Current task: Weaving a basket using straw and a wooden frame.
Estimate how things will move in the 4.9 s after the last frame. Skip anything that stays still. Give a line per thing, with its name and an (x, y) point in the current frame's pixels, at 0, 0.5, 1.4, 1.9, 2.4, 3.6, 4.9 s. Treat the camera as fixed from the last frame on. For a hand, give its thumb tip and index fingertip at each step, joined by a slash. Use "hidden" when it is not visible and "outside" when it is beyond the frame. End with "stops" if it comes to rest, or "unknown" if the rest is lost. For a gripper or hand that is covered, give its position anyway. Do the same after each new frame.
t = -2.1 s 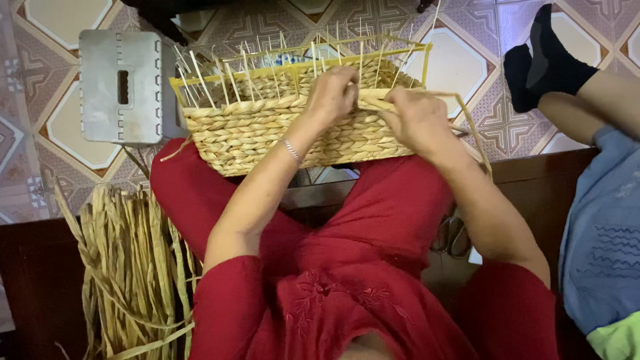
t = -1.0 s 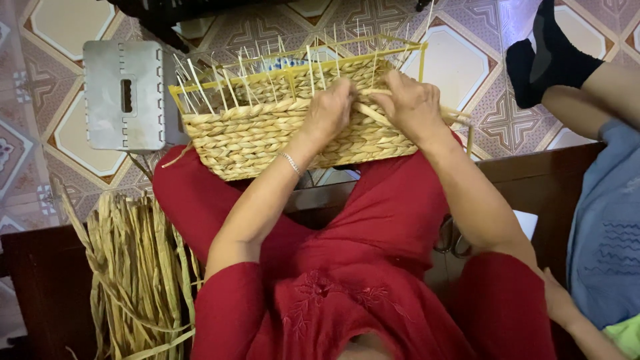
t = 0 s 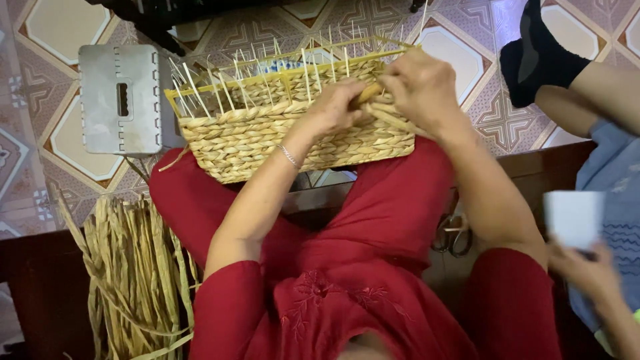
left hand: (371, 118)/(365, 109) (354, 108)/(357, 101) (356, 94)/(377, 84) (379, 94)/(378, 78) (370, 103)/(373, 86) (386, 112)/(382, 99) (387, 79)/(391, 55)
right hand: (383, 76)/(391, 77) (374, 90)/(396, 81) (408, 107)/(412, 96) (414, 83)/(413, 76) (385, 93)/(402, 78) (408, 82)/(411, 77) (462, 107)/(464, 103)

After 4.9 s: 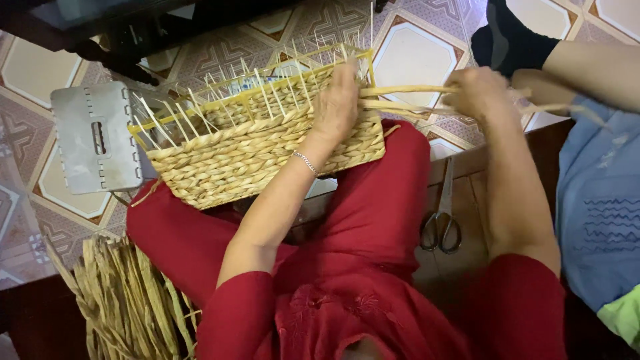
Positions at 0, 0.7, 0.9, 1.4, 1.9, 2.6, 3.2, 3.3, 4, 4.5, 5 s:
woven straw basket with yellow frame: (260, 135) (260, 134) (260, 135) (257, 133) (256, 130) (256, 130) (257, 129) (257, 132) (255, 132) (253, 137) (277, 117)
left hand: (354, 85)/(353, 61) (361, 92)/(358, 90) (360, 86)/(348, 67) (357, 95)/(355, 98) (331, 99)/(342, 93) (308, 95)/(320, 87) (353, 101)/(356, 89) (352, 99)/(354, 97) (354, 91)/(364, 95) (360, 89)/(349, 98) (213, 78)/(219, 96)
right hand: (436, 101)/(437, 96) (406, 61)/(401, 48) (381, 81)/(377, 70) (361, 77)/(352, 66) (370, 77)/(374, 75) (425, 65)/(410, 72) (448, 65)/(440, 69) (470, 71)/(463, 73) (383, 67)/(384, 70) (379, 94)/(384, 100) (373, 57)/(382, 54)

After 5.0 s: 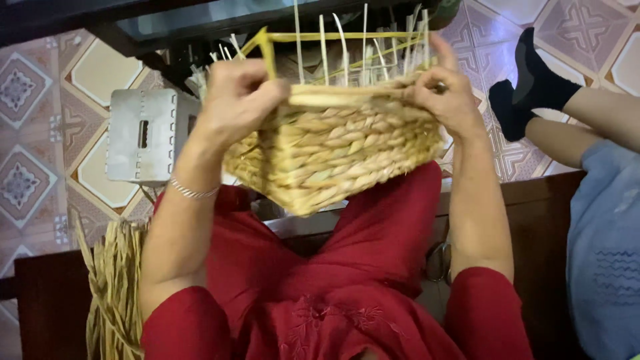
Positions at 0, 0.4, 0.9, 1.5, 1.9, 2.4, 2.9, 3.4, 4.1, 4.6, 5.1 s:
woven straw basket with yellow frame: (320, 125) (319, 153) (296, 169) (303, 157) (303, 155) (314, 157) (296, 163) stops
long flat straw strand: hidden hidden hidden hidden hidden hidden hidden (162, 248) (214, 210) (255, 212) (410, 200)
curved dried straw strand: hidden hidden hidden hidden hidden hidden hidden (175, 193) (153, 221) (191, 254) (159, 244)
left hand: (278, 80)/(278, 96) (235, 143)/(233, 151) (227, 167)/(200, 144) (253, 171)/(251, 151) (243, 163)/(243, 150) (246, 150)/(242, 142) (203, 250)/(193, 246) (174, 252)/(170, 250) (228, 268)/(212, 267) (211, 284)/(193, 266) (176, 229)/(161, 214)
right hand: (412, 90)/(420, 89) (367, 153)/(379, 159) (360, 171)/(377, 167) (265, 157)/(272, 147) (289, 141)/(293, 138) (297, 161)/(313, 162) (299, 161)/(303, 162) (292, 176)/(298, 175) (242, 223)/(231, 223) (280, 152)/(264, 152) (413, 118)/(407, 116)

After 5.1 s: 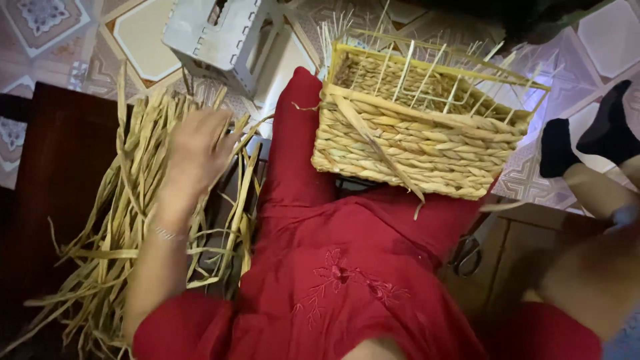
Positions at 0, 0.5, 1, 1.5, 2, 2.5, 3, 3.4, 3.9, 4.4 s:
long flat straw strand: (505, 206) (456, 144) (455, 140) (451, 139) (462, 156) (428, 154) (422, 159) (412, 158) (413, 156) (418, 153)
curved dried straw strand: (235, 150) (195, 183) stops
left hand: (236, 142)/(229, 120) (357, 114)/(352, 107) (352, 110)/(349, 105) (370, 103)/(369, 91) (361, 129)/(387, 115) (394, 133)/(378, 117) (382, 121)/(392, 95) (373, 118)/(367, 117) (381, 105)/(385, 85) (393, 116)/(386, 114)
right hand: (555, 131)/(549, 127) (399, 113)/(403, 108) (366, 113)/(377, 114) (382, 137)/(386, 133) (389, 112)/(390, 105) (399, 108)/(397, 125) (402, 110)/(403, 127) (389, 123)/(411, 128) (419, 147)/(427, 149) (420, 158)/(433, 153)

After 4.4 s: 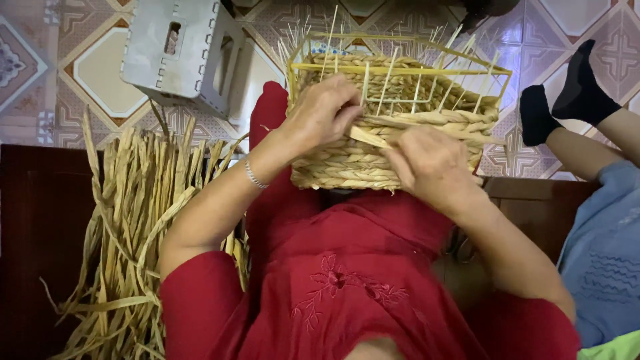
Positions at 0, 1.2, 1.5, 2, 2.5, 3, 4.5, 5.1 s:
long flat straw strand: (385, 143) (403, 129) (406, 126) (394, 114) (405, 110) (413, 126) (390, 165) (373, 141)
left hand: (355, 108)/(348, 108) (357, 97)/(356, 84) (350, 96)/(361, 79) (368, 140)/(373, 118) (359, 125)/(361, 118) (367, 102)/(367, 94) (352, 116)/(375, 114) (352, 84)/(348, 73)
right hand: (386, 149)/(397, 142) (384, 119)/(404, 122) (390, 143)/(406, 137) (391, 108)/(398, 103) (400, 108)/(420, 106) (428, 139)/(439, 138) (371, 137)/(378, 125) (394, 139)/(393, 130)

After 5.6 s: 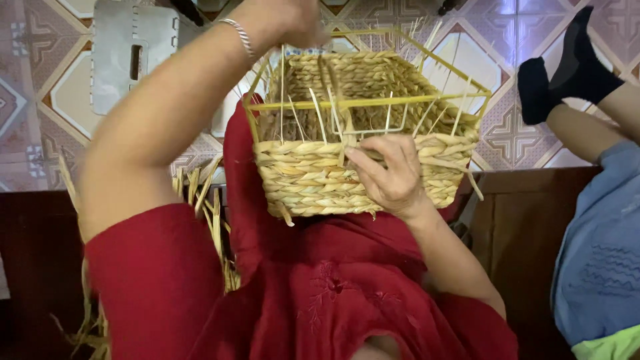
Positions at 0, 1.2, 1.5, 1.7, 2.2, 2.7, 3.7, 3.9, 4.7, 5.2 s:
woven straw basket with yellow frame: (365, 135) (356, 135) (358, 134) (356, 134) (353, 133) (350, 136) (339, 133) stops
long flat straw strand: (335, 85) (448, 78) (469, 64) (467, 64) (399, 149) (428, 182) (428, 122) (428, 107) (311, 54) (457, 142)
left hand: (339, 65)/(301, 66) (380, 123)/(386, 124) (377, 103)/(388, 96) (372, 36)/(375, 20) (349, 137)/(352, 134) (344, 135)/(356, 125) (326, 122)/(332, 102) (338, 114)/(348, 96) (344, 107)/(332, 106) (334, 127)/(340, 113)
right hand: (354, 160)/(349, 150) (414, 125)/(408, 104) (411, 143)/(419, 139) (408, 143)/(417, 139) (404, 173)/(418, 170) (484, 242)/(502, 231) (350, 182)/(328, 112) (528, 178)/(553, 166) unknown

